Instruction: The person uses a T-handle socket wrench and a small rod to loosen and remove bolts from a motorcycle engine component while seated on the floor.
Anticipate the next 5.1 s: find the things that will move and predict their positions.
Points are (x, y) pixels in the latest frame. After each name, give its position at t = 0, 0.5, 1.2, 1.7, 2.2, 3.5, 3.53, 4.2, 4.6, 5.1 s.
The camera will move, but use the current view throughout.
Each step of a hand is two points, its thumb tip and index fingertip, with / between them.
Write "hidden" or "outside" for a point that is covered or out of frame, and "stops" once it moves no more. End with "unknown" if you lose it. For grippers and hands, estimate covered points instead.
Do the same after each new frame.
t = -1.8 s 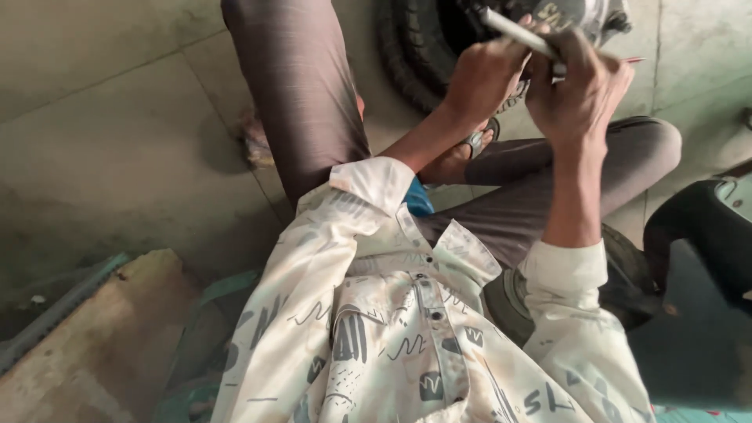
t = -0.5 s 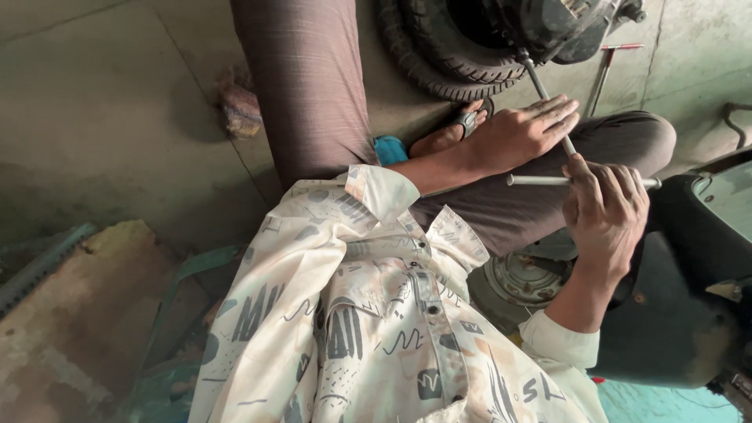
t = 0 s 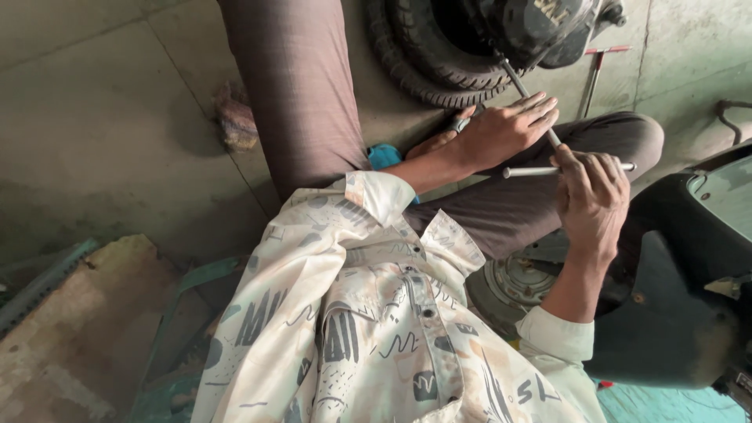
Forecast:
silver T-handle socket wrench: (552, 137) (550, 138) (554, 136) (560, 135) (559, 141) (563, 141) (564, 142) (568, 137) (562, 135) (559, 133)
left hand: (530, 124)/(551, 109) (530, 130)/(550, 113) (530, 126)/(550, 110) (535, 125)/(554, 111) (539, 130)/(549, 118) (545, 129)/(549, 123) (545, 129)/(550, 123) (543, 129)/(556, 115) stops
right hand: (567, 166)/(561, 151) (565, 168)/(560, 149) (567, 163)/(573, 146) (597, 160)/(604, 147) (590, 164)/(598, 162) (576, 157)/(589, 171) (580, 153)/(587, 174) (589, 157)/(623, 135) (567, 152)/(585, 176) (575, 142)/(581, 163)

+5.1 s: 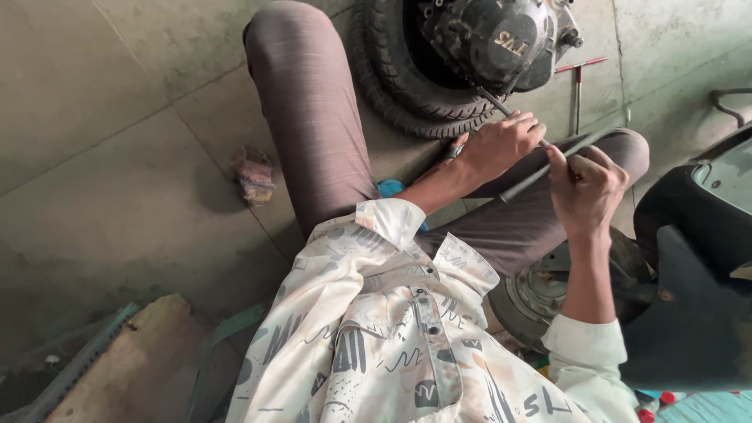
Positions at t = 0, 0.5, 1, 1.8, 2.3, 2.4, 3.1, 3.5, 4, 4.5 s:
silver T-handle socket wrench: (543, 142) (467, 127) (415, 75) (425, 72) (437, 64) (437, 65) (440, 65) (443, 75) (521, 122) (514, 140)
left hand: (527, 136)/(527, 133) (505, 80)/(526, 64) (447, 37)/(437, 51) (454, 30)/(439, 52) (463, 29)/(460, 26) (461, 27)/(460, 19) (461, 32)/(464, 20) (460, 42)/(456, 43) (501, 98)/(504, 92) (526, 152)/(525, 144)
right hand: (556, 148)/(566, 165) (485, 106)/(485, 101) (471, 86)/(476, 83) (471, 72)/(479, 85) (470, 77)/(476, 90) (468, 82)/(477, 90) (467, 77)/(476, 92) (468, 81)/(476, 91) (554, 139)/(558, 128) (538, 169)/(534, 157)

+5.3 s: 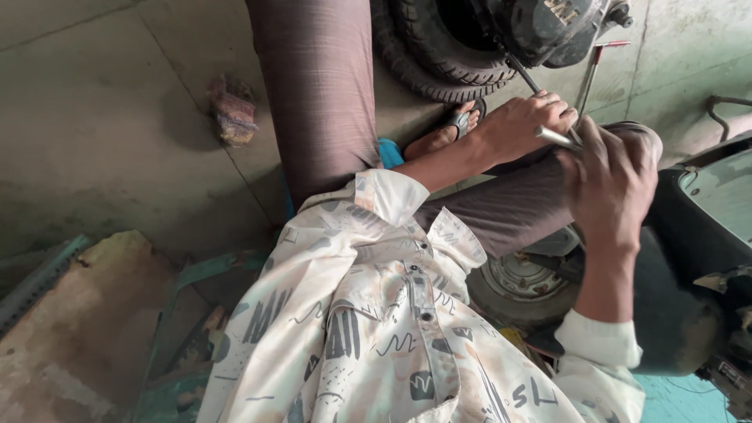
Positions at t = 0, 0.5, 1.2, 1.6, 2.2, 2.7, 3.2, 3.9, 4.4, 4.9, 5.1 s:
silver T-handle socket wrench: (566, 125) (567, 127) (573, 128) (573, 130) (573, 132) (564, 132) (562, 139) (572, 131) (565, 135) stops
left hand: (559, 122)/(559, 112) (557, 120)/(555, 110) (556, 118)/(553, 116) (556, 118)/(553, 119) (555, 116)/(553, 116) (550, 121)/(554, 113) (545, 117)/(543, 119) (552, 118)/(546, 118) (549, 122)/(544, 121) stops
right hand: (573, 150)/(585, 129) (583, 154)/(599, 146) (593, 132)/(604, 157) (587, 140)/(597, 166) (594, 138)/(600, 158) (604, 146)/(614, 153) (589, 157)/(603, 161) (568, 145)/(592, 170) (571, 151)/(586, 165) (576, 144)/(580, 171) (596, 161)/(612, 153)

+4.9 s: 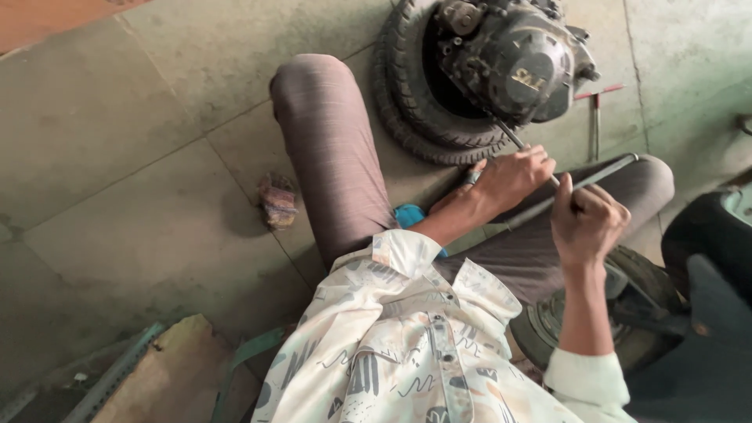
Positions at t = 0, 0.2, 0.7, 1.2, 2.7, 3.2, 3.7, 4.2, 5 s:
right hand: (565, 185)/(576, 208) (582, 198)/(595, 189) (580, 197)/(598, 187) (569, 187)/(591, 190) (574, 181)/(585, 201) (577, 191)/(592, 203) (583, 186)/(594, 195) (574, 193)/(590, 202) (555, 191)/(573, 182)

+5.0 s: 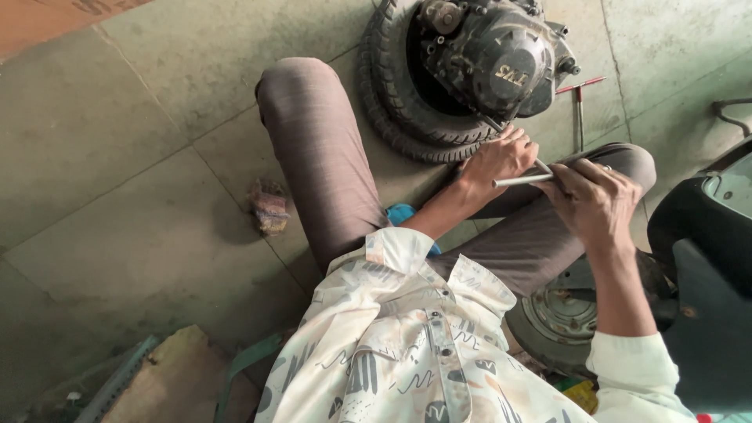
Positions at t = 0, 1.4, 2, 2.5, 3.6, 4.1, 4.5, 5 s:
silver T-handle socket wrench: (541, 166) (542, 189) (544, 175) (540, 176) (547, 185) (545, 196) (539, 195) (536, 201)
left hand: (524, 157)/(520, 158) (535, 180)/(534, 178) (537, 174)/(535, 171) (539, 173)/(536, 169) (530, 175)/(532, 174) (523, 186)/(533, 177) (522, 191)/(533, 180) (518, 190)/(530, 182)
right hand: (540, 181)/(558, 172) (558, 204)/(547, 184) (556, 194)/(547, 180) (555, 194)/(545, 175) (554, 198)/(560, 192) (559, 216)/(569, 209) (570, 210)/(582, 210) (564, 215)/(573, 215)

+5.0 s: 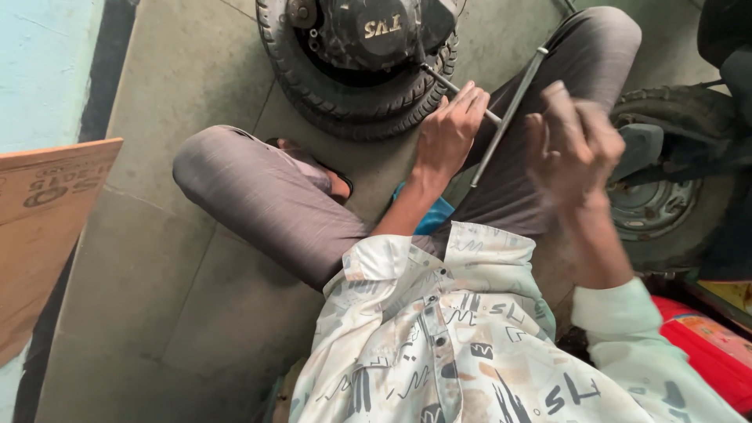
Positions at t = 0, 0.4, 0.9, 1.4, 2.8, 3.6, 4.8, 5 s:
silver T-handle socket wrench: (491, 118) (487, 112) (488, 112) (483, 115) (479, 128) (488, 120) (481, 110) (442, 63)
left hand: (474, 112)/(482, 95) (487, 116)/(487, 97) (475, 112)/(485, 99) (467, 107)/(478, 92) (471, 124)/(478, 105) (471, 113)/(479, 98) (471, 104)/(476, 87) (455, 109)/(456, 90)
right hand: (521, 121)/(530, 114) (495, 117)/(515, 124) (498, 113)/(518, 127) (490, 131)/(516, 140) (489, 143)/(514, 148) (510, 145)/(524, 121) (484, 126)/(505, 124) (439, 171)/(417, 153)

